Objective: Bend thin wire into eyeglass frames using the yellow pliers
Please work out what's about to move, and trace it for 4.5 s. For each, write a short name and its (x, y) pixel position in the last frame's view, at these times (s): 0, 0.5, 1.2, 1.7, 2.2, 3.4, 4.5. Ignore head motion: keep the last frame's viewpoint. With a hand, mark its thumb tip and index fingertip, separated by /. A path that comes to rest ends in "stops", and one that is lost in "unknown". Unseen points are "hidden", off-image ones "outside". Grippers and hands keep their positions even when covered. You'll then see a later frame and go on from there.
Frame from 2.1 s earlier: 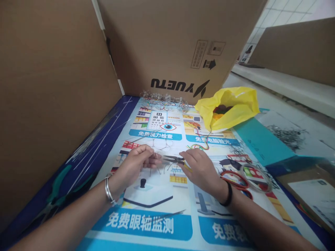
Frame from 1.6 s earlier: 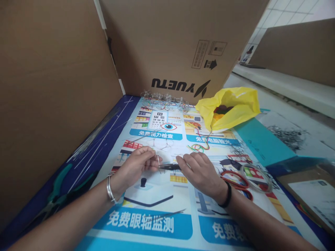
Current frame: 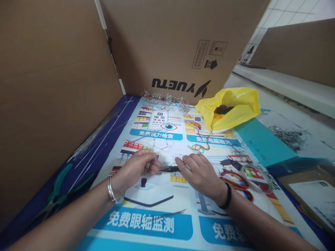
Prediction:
yellow-handled pliers: (176, 169) (176, 169) (176, 169) (176, 167) (178, 169) (169, 171) (169, 171)
right hand: (182, 167)/(176, 161) (183, 166)/(176, 160) (184, 166)/(176, 160) (182, 166)/(176, 160) (177, 172)/(177, 168) (177, 170)/(169, 164) (177, 171)/(169, 163)

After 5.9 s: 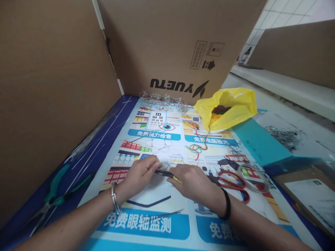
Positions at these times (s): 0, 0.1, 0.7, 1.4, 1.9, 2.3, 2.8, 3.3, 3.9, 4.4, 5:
yellow-handled pliers: (172, 176) (171, 175) (193, 156) (198, 160) (191, 158) (188, 150) (180, 142) (178, 142) (179, 141) (178, 143) (190, 150)
thin wire eyeglass frame: (159, 167) (159, 167) (143, 150) (142, 149) (141, 145) (140, 144) (140, 144) (141, 144) (148, 139) (147, 144) (144, 144)
left hand: (159, 163)/(161, 170) (159, 163)/(160, 170) (144, 151)/(141, 158) (141, 151)/(138, 155) (142, 149)/(135, 156) (142, 147)/(137, 155) (141, 147)/(137, 155) (143, 147)/(143, 145) (151, 134)/(155, 136) (151, 138)/(153, 139) (148, 136)/(150, 137)
right hand: (169, 180)/(171, 176) (168, 180)/(170, 175) (191, 159)/(193, 156) (199, 162)/(201, 161) (191, 163)/(194, 161) (185, 152)/(190, 155) (179, 146)/(183, 145) (177, 146)/(181, 147) (176, 144)/(179, 146) (176, 146)/(177, 148) (190, 154)/(192, 152)

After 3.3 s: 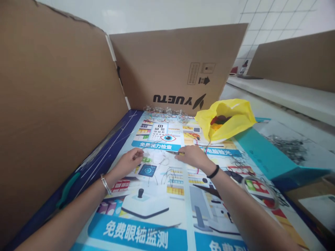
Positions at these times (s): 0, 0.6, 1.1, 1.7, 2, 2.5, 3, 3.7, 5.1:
yellow-handled pliers: (178, 153) (178, 151) (177, 153) (188, 160) (186, 165) (183, 168) (180, 167) (165, 174) (176, 155)
thin wire eyeglass frame: (142, 154) (148, 150) (148, 154) (145, 154) (145, 154) (145, 154) (145, 153) (145, 151) (157, 157)
left hand: (144, 157)/(144, 155) (151, 144)/(155, 147) (152, 149)/(154, 150) (149, 147)/(151, 148) (148, 147)/(151, 147) (148, 147)/(150, 146) (148, 146)/(150, 146) (148, 145)/(151, 146) (158, 153)/(159, 156)
right hand: (177, 156)/(181, 157) (175, 154)/(178, 157) (175, 156)/(177, 158) (188, 164)/(191, 163) (187, 168)/(190, 167) (186, 171)/(188, 172) (180, 171)/(185, 169) (169, 176)/(169, 176) (182, 157)/(180, 157)

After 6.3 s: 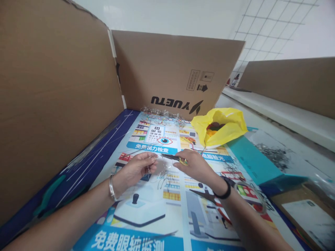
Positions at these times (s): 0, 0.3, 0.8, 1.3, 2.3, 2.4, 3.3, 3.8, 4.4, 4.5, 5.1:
thin wire eyeglass frame: (157, 158) (157, 159) (157, 159) (156, 159) (158, 160) (158, 160) (157, 161) (157, 162) (157, 165) (157, 165) (157, 161)
left hand: (157, 160)/(157, 158) (158, 160)/(157, 160) (157, 158)/(157, 158) (157, 159)/(156, 160) (157, 160)/(157, 163) (157, 160)/(157, 162) (156, 159)/(156, 160) (157, 159)/(155, 163) (159, 163)/(158, 168) (159, 163)/(157, 168) (157, 158)/(155, 163)

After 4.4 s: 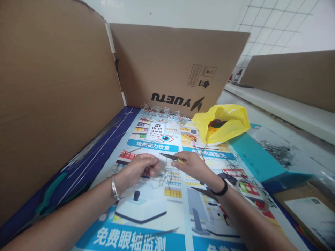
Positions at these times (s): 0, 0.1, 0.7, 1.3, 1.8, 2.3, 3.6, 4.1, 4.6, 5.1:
yellow-handled pliers: (176, 159) (176, 159) (176, 159) (174, 160) (173, 161) (178, 161) (175, 163) (175, 164) (175, 166) (175, 167)
left hand: (160, 160)/(159, 165) (160, 160)/(158, 166) (158, 156)/(156, 161) (159, 156)/(157, 162) (159, 157)/(157, 162) (159, 156)/(157, 164) (159, 162)/(157, 167) (160, 164)/(157, 169) (159, 168)/(158, 170) (159, 167)/(157, 171)
right hand: (173, 163)/(172, 161) (173, 162)/(172, 160) (173, 163)/(174, 159) (172, 165)/(174, 160) (171, 165)/(176, 163) (176, 167)/(178, 162) (176, 167)/(179, 164) (176, 167)/(180, 166) (174, 171)/(178, 168) (174, 171)/(178, 168)

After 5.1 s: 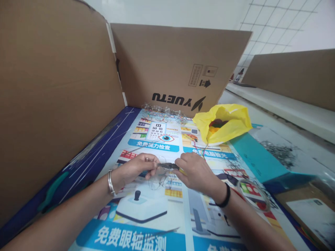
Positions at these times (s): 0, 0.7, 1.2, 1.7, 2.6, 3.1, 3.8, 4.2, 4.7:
yellow-handled pliers: (175, 167) (176, 168) (176, 167) (177, 165) (184, 161) (183, 163) stops
thin wire eyeglass frame: (158, 167) (158, 170) (158, 168) (160, 163) (158, 158) (160, 162) (161, 165) stops
left hand: (159, 167)/(157, 170) (159, 168)/(157, 171) (159, 166)/(157, 169) (160, 163)/(158, 167) (158, 156)/(156, 161) (160, 159)/(160, 161) (163, 160)/(161, 165) (161, 161)/(160, 164) (163, 161)/(161, 167)
right hand: (175, 170)/(179, 168) (177, 171)/(181, 168) (177, 169)/(181, 169) (177, 167)/(181, 166) (182, 166)/(183, 162) (182, 165)/(185, 165) stops

